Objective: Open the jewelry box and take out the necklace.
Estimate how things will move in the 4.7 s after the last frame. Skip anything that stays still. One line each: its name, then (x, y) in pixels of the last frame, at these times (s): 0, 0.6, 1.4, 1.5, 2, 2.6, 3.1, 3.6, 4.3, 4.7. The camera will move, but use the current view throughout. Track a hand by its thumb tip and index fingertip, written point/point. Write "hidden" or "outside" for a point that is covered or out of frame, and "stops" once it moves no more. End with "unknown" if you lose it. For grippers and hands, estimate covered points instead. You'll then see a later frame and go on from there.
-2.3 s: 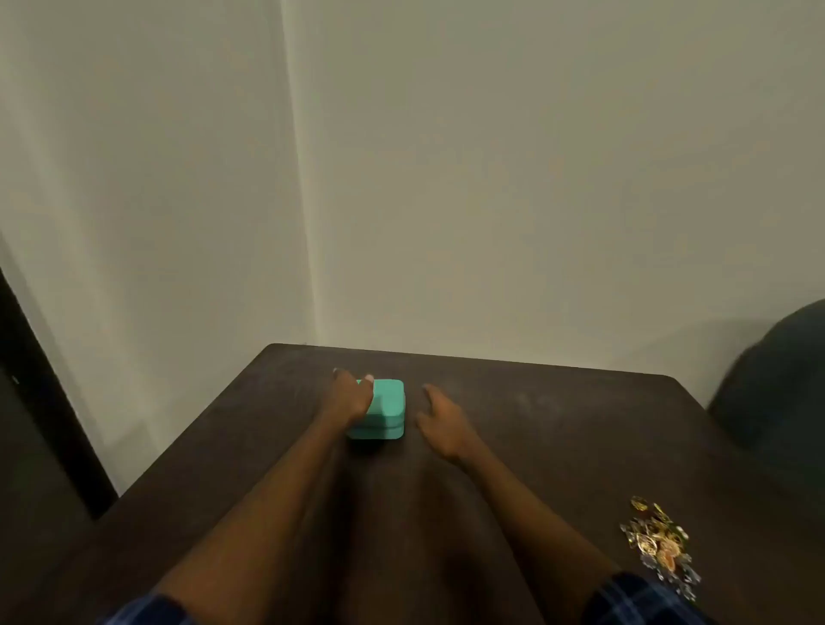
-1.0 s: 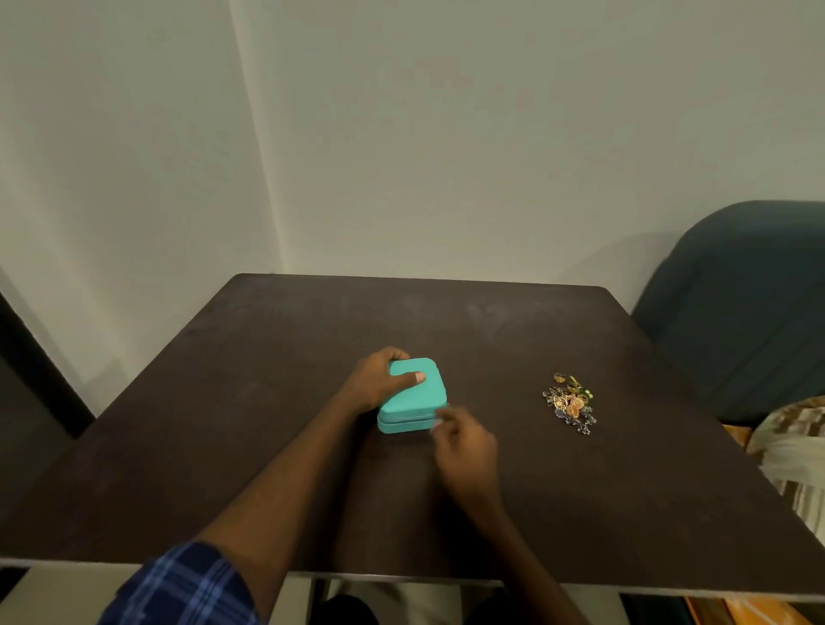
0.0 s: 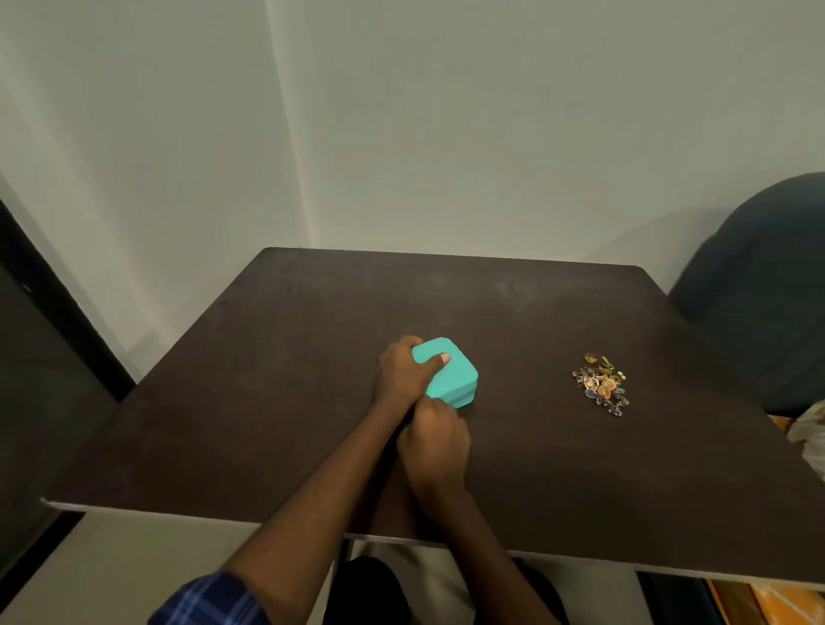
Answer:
turquoise jewelry box: (446, 374) (434, 388) (445, 390) (445, 389) (453, 389) (454, 387) (452, 388) (451, 369) stops
left hand: (443, 351)/(421, 342) (441, 428)/(411, 438) (406, 419)/(399, 424) (398, 409)/(391, 412) (402, 373)/(395, 383) (435, 422)/(433, 346) (439, 365)/(438, 341) (426, 307)/(444, 333) (416, 317)/(436, 335) (418, 326)/(434, 340)
right hand: (405, 413)/(408, 413) (434, 410)/(450, 357) (456, 410)/(450, 358) (457, 410)/(449, 359) (475, 406)/(451, 361) (462, 421)/(475, 335) (461, 423)/(496, 345) (461, 424)/(488, 349) (457, 349)/(468, 347) (458, 342)/(463, 351)

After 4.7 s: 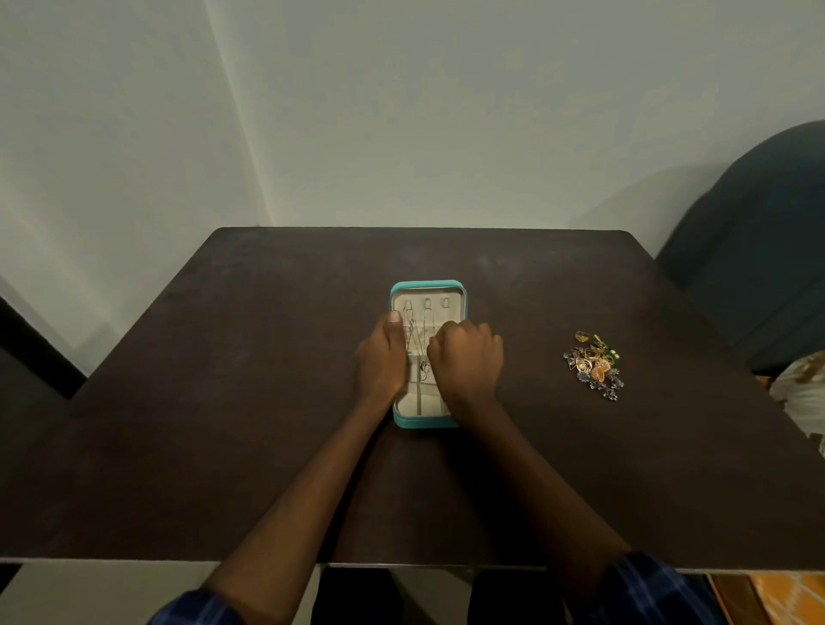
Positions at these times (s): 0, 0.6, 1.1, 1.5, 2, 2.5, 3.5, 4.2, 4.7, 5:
plain silver chain necklace: hidden (430, 303) (444, 284) (482, 266) (471, 260) (473, 252) (460, 342) (461, 344) (470, 340) (471, 338)
left hand: (392, 314)/(411, 329) (394, 312)/(409, 327) (396, 320)/(373, 301) (456, 326)/(457, 302) (420, 351)/(424, 338) (422, 336)/(426, 333) (411, 318)/(415, 308) (403, 323)/(409, 314) (413, 315)/(422, 315) (422, 319)/(429, 316)
right hand: (439, 330)/(445, 339) (441, 256)/(441, 276) (457, 209)/(454, 225) (487, 177)/(485, 197) (496, 208)/(491, 223) (491, 197)/(489, 203) (435, 297)/(439, 267) (445, 317)/(439, 329) (451, 316)/(446, 327) (460, 303)/(450, 309)

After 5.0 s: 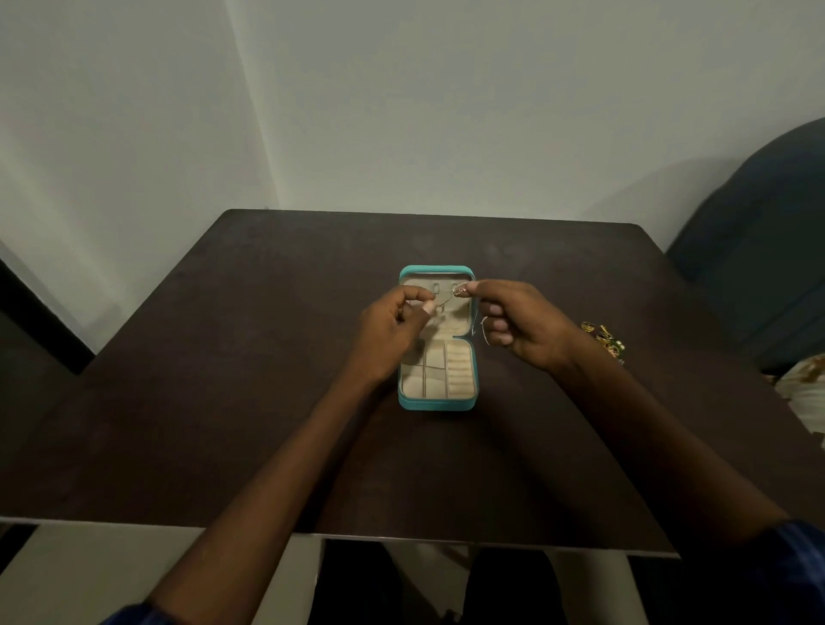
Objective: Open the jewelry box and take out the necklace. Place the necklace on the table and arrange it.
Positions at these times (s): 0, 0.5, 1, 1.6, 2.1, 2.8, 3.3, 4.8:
plain silver chain necklace: (478, 322) (485, 332) (481, 335) (482, 343) (476, 336) (472, 332) (483, 342) hidden
left hand: (430, 302)/(437, 299) (425, 289)/(434, 294) (444, 297)/(452, 304) (439, 292)/(445, 305) (445, 306)/(450, 308) (442, 297)/(447, 301) (433, 296)/(440, 300) (409, 307)/(415, 311)
right hand: (468, 287)/(458, 293) (463, 301)/(455, 309) (470, 297)/(460, 301) (459, 309)/(451, 320) (461, 309)/(451, 313) (459, 309)/(448, 315) (472, 307)/(464, 318) unknown

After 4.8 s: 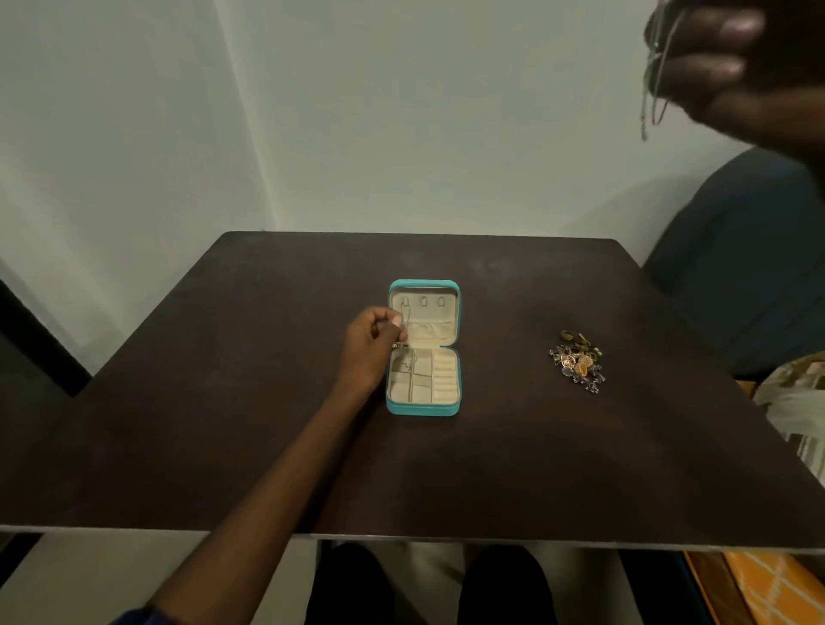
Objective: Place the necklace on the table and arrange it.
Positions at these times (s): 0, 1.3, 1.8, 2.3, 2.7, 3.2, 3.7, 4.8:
plain silver chain necklace: hidden (540, 277) (542, 333) (504, 384) (496, 389) (496, 398) stops
silver pendant necklace: (406, 339) hidden (403, 337) (403, 337) (403, 337) (403, 337) (403, 337) (397, 321)
left hand: (396, 318)/(402, 322) (489, 311)/(506, 307) (509, 386)/(514, 378) (510, 428)/(518, 424) (514, 426)/(514, 430) (435, 350)/(443, 367) (374, 296)/(394, 306) (381, 295)/(401, 304)

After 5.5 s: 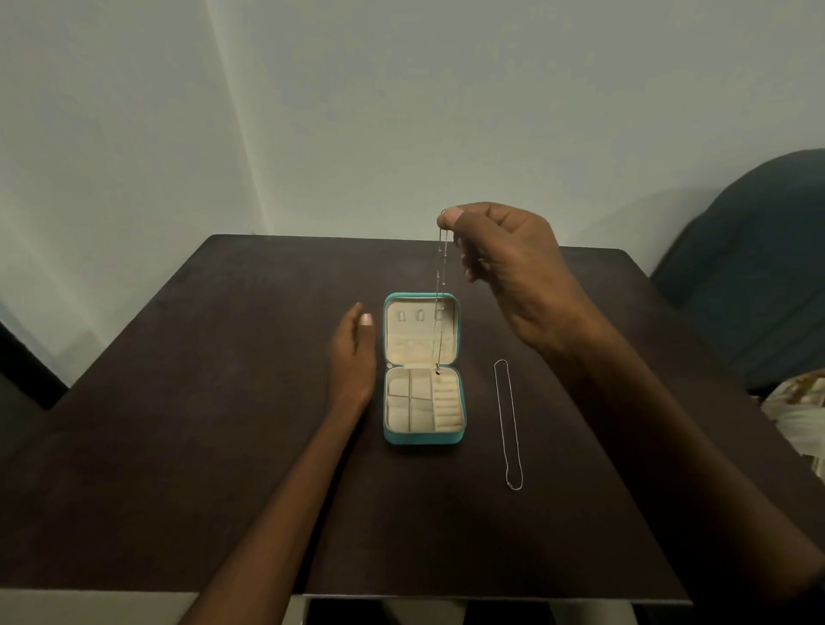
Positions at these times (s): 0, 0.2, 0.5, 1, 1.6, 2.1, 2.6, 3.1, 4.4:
silver pendant necklace: (441, 299) (461, 301) (525, 324) (578, 299) (568, 300) (557, 398) (546, 415) (545, 417) (552, 418)
left hand: (367, 318)/(361, 303) (402, 285)/(422, 277) (529, 267)/(536, 263) (624, 153)/(634, 170) (628, 130)/(638, 158) (559, 307)/(558, 318) (550, 346)/(540, 351) (549, 353)/(538, 352) (563, 451)/(563, 446)
right hand: (444, 215)/(436, 230) (476, 205)/(468, 219) (547, 225)/(541, 246) (582, 339)/(570, 344) (557, 426)/(534, 415) (584, 496)/(582, 492) (573, 475)/(569, 469) (556, 492)/(569, 497) (575, 490)/(577, 487)

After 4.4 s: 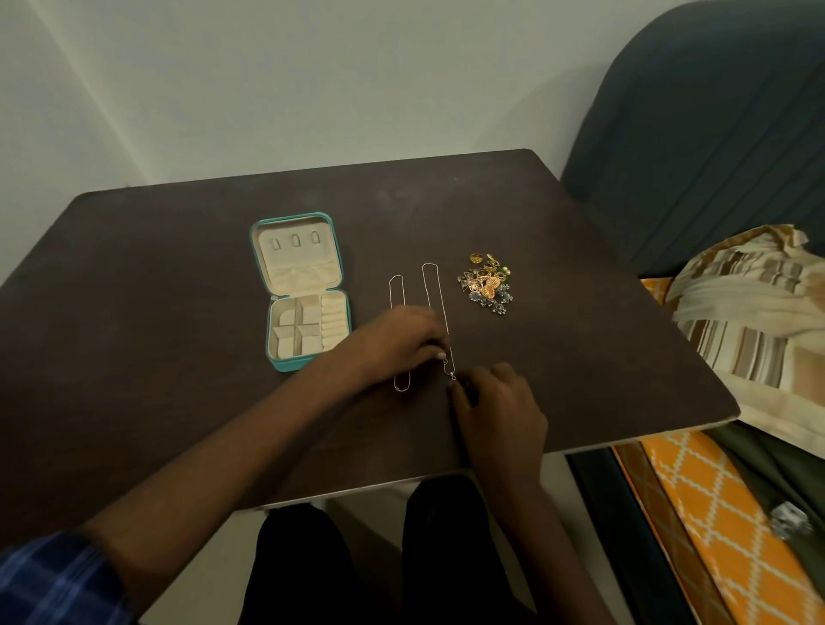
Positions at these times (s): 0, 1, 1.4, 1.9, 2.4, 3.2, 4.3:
silver pendant necklace: (440, 321) (442, 329) (454, 307) (464, 267) (450, 285) (460, 295) (442, 220)
left hand: (446, 348)/(450, 345) (433, 334)/(430, 333) (456, 281)/(449, 279) (458, 183)/(455, 177) (411, 199)/(408, 198) (422, 264)/(417, 263) (482, 145)/(486, 130)
right hand: (453, 381)/(459, 379) (439, 377)/(459, 366) (445, 334)/(447, 330) (446, 311)/(434, 306) (477, 368)/(473, 355) (506, 307)/(497, 295) (503, 78)/(474, 65)

